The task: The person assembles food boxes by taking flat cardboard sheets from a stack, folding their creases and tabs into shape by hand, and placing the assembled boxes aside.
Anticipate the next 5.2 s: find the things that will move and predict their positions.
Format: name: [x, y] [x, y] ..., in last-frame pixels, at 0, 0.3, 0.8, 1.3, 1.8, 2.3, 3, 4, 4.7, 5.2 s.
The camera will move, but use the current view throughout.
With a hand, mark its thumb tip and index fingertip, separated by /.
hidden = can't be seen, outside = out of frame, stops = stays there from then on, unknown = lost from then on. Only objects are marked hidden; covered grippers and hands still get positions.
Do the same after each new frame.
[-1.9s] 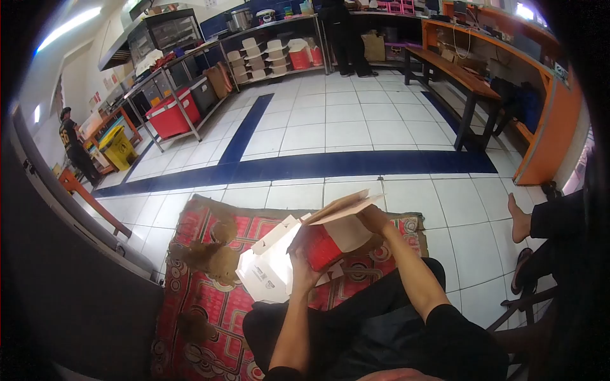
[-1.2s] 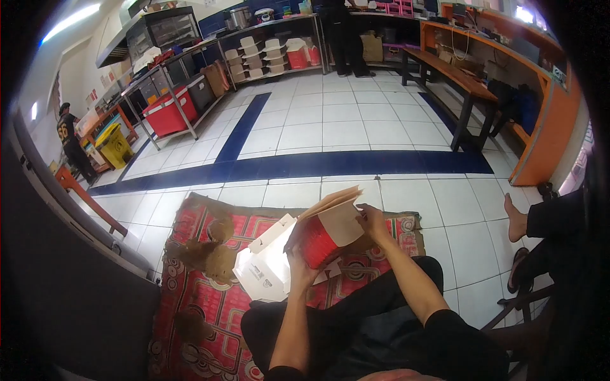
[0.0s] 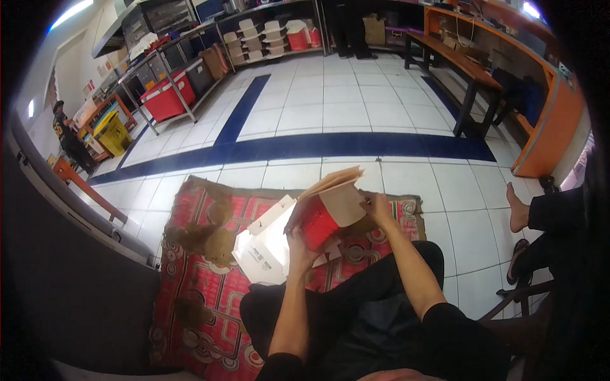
stack of nested red food boxes: [327, 211] [326, 213] [325, 211] [328, 214] [331, 213] [329, 213] [328, 208] [178, 321] [196, 352] [201, 347]
red and white cardboard food box: [266, 245] [266, 245] [266, 245] [266, 245] [266, 245] [266, 245] [266, 245] [282, 241] [291, 228] [281, 229]
left hand: [328, 243]/[301, 219] [328, 244]/[302, 221] [325, 244]/[301, 221] [326, 246]/[308, 219] [331, 244]/[307, 217] [331, 245]/[307, 218] [326, 245]/[303, 218] [224, 333]/[190, 344] [241, 358]/[226, 369] [254, 301]/[236, 295]
right hand: [359, 205]/[360, 193] [363, 204]/[365, 199] [361, 199]/[359, 188] [335, 207]/[333, 200] [337, 206]/[335, 199] [336, 206]/[332, 194] [344, 198]/[344, 188] [327, 242]/[323, 237] [332, 210]/[331, 217] [312, 240]/[304, 229]

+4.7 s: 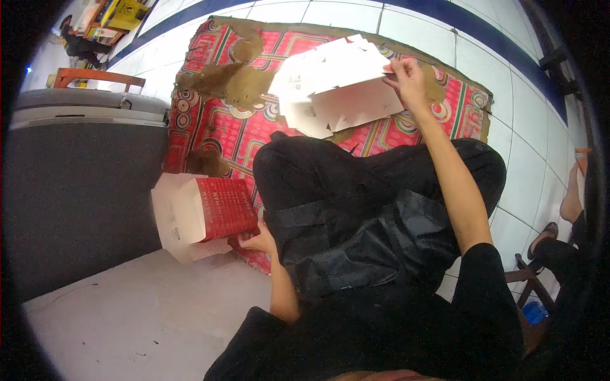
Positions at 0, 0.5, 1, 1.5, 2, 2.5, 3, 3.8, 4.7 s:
red and white cardboard food box: [334, 69] [324, 65] [390, 143] [380, 160] [375, 153] [372, 157] [370, 157] [248, 109] [300, 97]
left hand: [253, 220]/[236, 234] [269, 159]/[247, 149] [372, 153]/[370, 147] [381, 178]/[383, 170] [380, 180]/[384, 172] [383, 185]/[390, 180] [375, 193]/[385, 180] [344, 103]/[329, 81] [373, 91]/[350, 67]
right hand: [394, 58]/[390, 66] [361, 87]/[353, 69] [432, 163]/[432, 154] [409, 191]/[412, 180] [408, 180]/[412, 174] [400, 193]/[406, 185] [400, 189]/[401, 181] [356, 73]/[362, 79] [368, 109]/[373, 96]

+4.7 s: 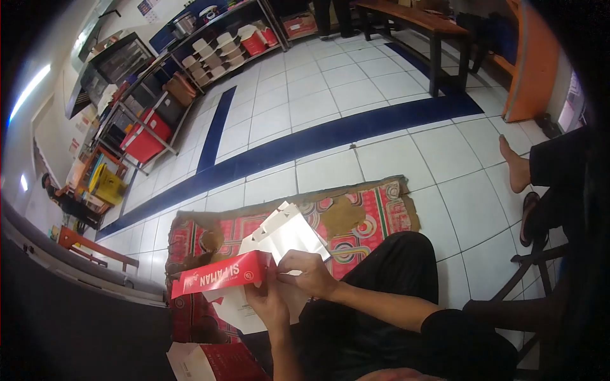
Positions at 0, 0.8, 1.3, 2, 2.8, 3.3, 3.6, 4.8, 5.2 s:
red and white cardboard food box: [238, 284] [309, 277] [301, 292] [289, 298] [332, 268] [326, 275] [328, 282] [199, 278] [209, 306]
left hand: [270, 269]/[255, 259] [327, 301]/[326, 288] [308, 295]/[295, 283] [303, 295]/[298, 283] [313, 306]/[311, 293] [305, 305]/[303, 301] [306, 306]/[302, 301] [208, 297]/[184, 303] [289, 277]/[276, 255]
right hand: [279, 277]/[278, 268] [339, 287]/[342, 263] [335, 288]/[339, 280] [320, 302]/[313, 288] [337, 272]/[333, 269] [328, 292]/[324, 281] [330, 295]/[325, 286] [339, 283]/[336, 263] [313, 262]/[308, 246]

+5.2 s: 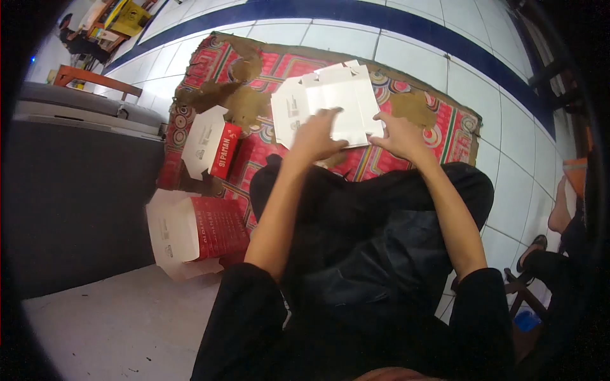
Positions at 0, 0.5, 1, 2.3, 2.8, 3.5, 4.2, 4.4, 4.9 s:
red and white cardboard food box: [326, 107] [329, 107] [332, 110] [355, 130] [347, 164] [373, 177] [370, 180] [369, 181] [319, 138]
left hand: [345, 144]/[339, 110] [345, 144]/[350, 128] [350, 140]/[351, 139] [369, 138]/[375, 135] [365, 191]/[379, 182] [370, 196]/[378, 187] [372, 198]/[378, 192] [373, 207]/[379, 199] [368, 187]/[360, 166]
right hand: [375, 139]/[377, 119] [378, 136]/[379, 136] [380, 134]/[381, 134] [403, 137]/[414, 122] [423, 188]/[408, 179] [398, 205]/[408, 203] [393, 205]/[399, 197] [388, 208]/[395, 195] [385, 178]/[394, 165]

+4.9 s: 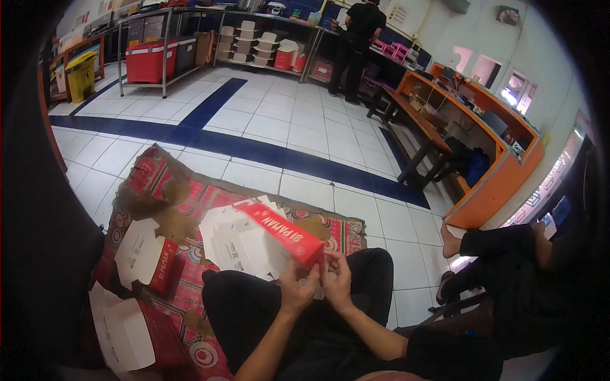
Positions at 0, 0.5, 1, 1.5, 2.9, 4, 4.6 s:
red and white cardboard food box: [276, 240] [275, 267] [277, 250] [287, 249] [287, 246] [280, 257] [294, 255]
left hand: [316, 264]/[310, 251] [321, 273]/[320, 259] [317, 248]/[312, 235] [325, 253]/[320, 241] [319, 266]/[295, 240] [317, 262]/[309, 254] [325, 269]/[318, 255]
right hand: [321, 262]/[324, 252] [326, 254]/[329, 251] [328, 258]/[325, 246] [331, 261]/[330, 253] [329, 271]/[320, 257] [329, 269]/[328, 261] [330, 270]/[335, 259]

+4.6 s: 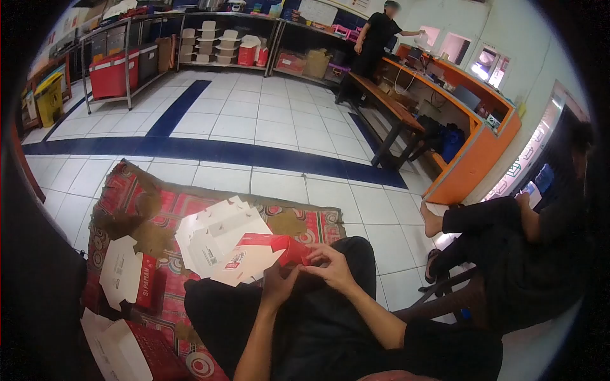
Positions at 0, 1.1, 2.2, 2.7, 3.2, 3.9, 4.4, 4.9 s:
red and white cardboard food box: [267, 255] [302, 246] [293, 254] [287, 256] [292, 254] [287, 255] [280, 255] [279, 257]
left hand: [300, 266]/[291, 252] [299, 269]/[296, 260] [293, 265]/[292, 262] [297, 267]/[296, 264] [294, 267]/[292, 263] [299, 272]/[298, 266] [298, 270]/[297, 265] [296, 270]/[292, 266]
right hand: [306, 266]/[309, 255] [321, 247]/[316, 247] [308, 263]/[308, 254] [307, 268]/[305, 261] [307, 266]/[308, 258] [306, 267]/[303, 261] [303, 273]/[301, 261] [299, 284]/[296, 262]

